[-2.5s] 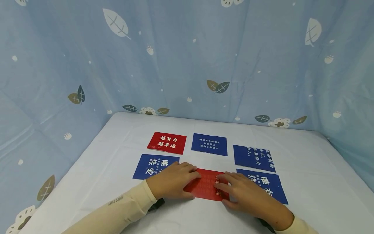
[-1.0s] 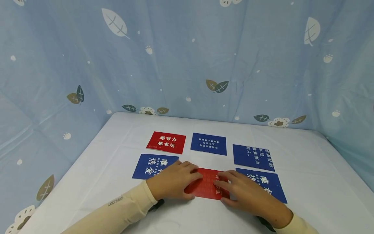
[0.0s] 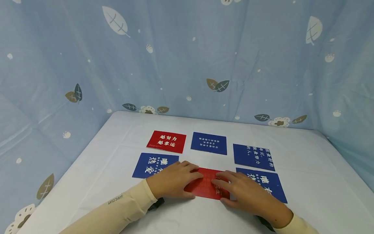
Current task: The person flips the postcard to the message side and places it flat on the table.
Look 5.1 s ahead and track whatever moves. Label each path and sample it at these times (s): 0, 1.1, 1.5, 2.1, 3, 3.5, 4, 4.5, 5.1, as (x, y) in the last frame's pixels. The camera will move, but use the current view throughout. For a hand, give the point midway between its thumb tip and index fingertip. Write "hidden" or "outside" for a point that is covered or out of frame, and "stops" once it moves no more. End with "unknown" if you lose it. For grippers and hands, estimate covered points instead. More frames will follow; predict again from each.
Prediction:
red postcard with white back: (207, 183) (207, 183) (208, 182) (208, 181) (209, 179) (209, 177) (209, 174) stops
left hand: (198, 190) (198, 190) (198, 190) (195, 188) (186, 180) (187, 177) (188, 174) (187, 171) (188, 169)
right hand: (215, 195) (216, 194) (217, 194) (217, 194) (223, 189) (223, 186) (224, 182) (223, 176) (223, 172)

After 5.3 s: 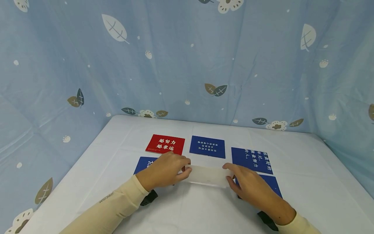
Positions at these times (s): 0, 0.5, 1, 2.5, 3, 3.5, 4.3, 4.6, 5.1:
red postcard with white back: (207, 175) (208, 176) (206, 179) (204, 181) (204, 182) (204, 182) (192, 171) stops
left hand: (188, 172) (187, 173) (189, 176) (189, 180) (198, 190) (196, 191) (197, 191) (196, 191) (207, 188)
right hand: (224, 175) (224, 174) (220, 180) (220, 189) (220, 189) (221, 189) (245, 194) (248, 195) (248, 197)

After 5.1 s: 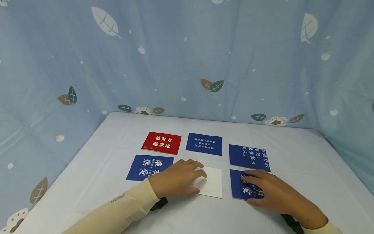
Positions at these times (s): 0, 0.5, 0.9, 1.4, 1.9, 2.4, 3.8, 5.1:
left hand: (202, 187) (230, 192) (235, 196) (236, 192) (236, 188) (234, 185) (238, 175) (234, 185)
right hand: (244, 195) (244, 197) (243, 193) (247, 196) (263, 195) (264, 192) (263, 180) (259, 181)

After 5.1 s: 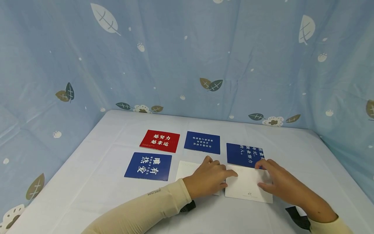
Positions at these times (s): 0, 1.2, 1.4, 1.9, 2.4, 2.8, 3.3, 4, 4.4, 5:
left hand: (232, 183) (228, 192) (229, 192) (229, 192) (228, 192) (228, 192) (231, 182) (235, 162) (232, 162) (233, 159)
right hand: (256, 180) (254, 184) (254, 185) (254, 184) (250, 166) (249, 163) (249, 164) (249, 164) (250, 163) (256, 162)

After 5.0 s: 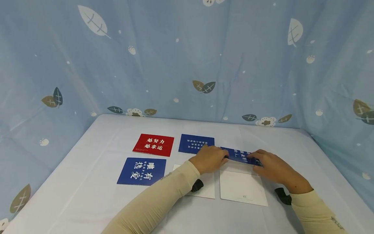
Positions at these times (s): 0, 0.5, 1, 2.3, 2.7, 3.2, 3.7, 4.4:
right hand: (251, 163) (253, 161) (255, 156) (254, 153) (251, 157) (250, 160) (248, 163) (248, 163)

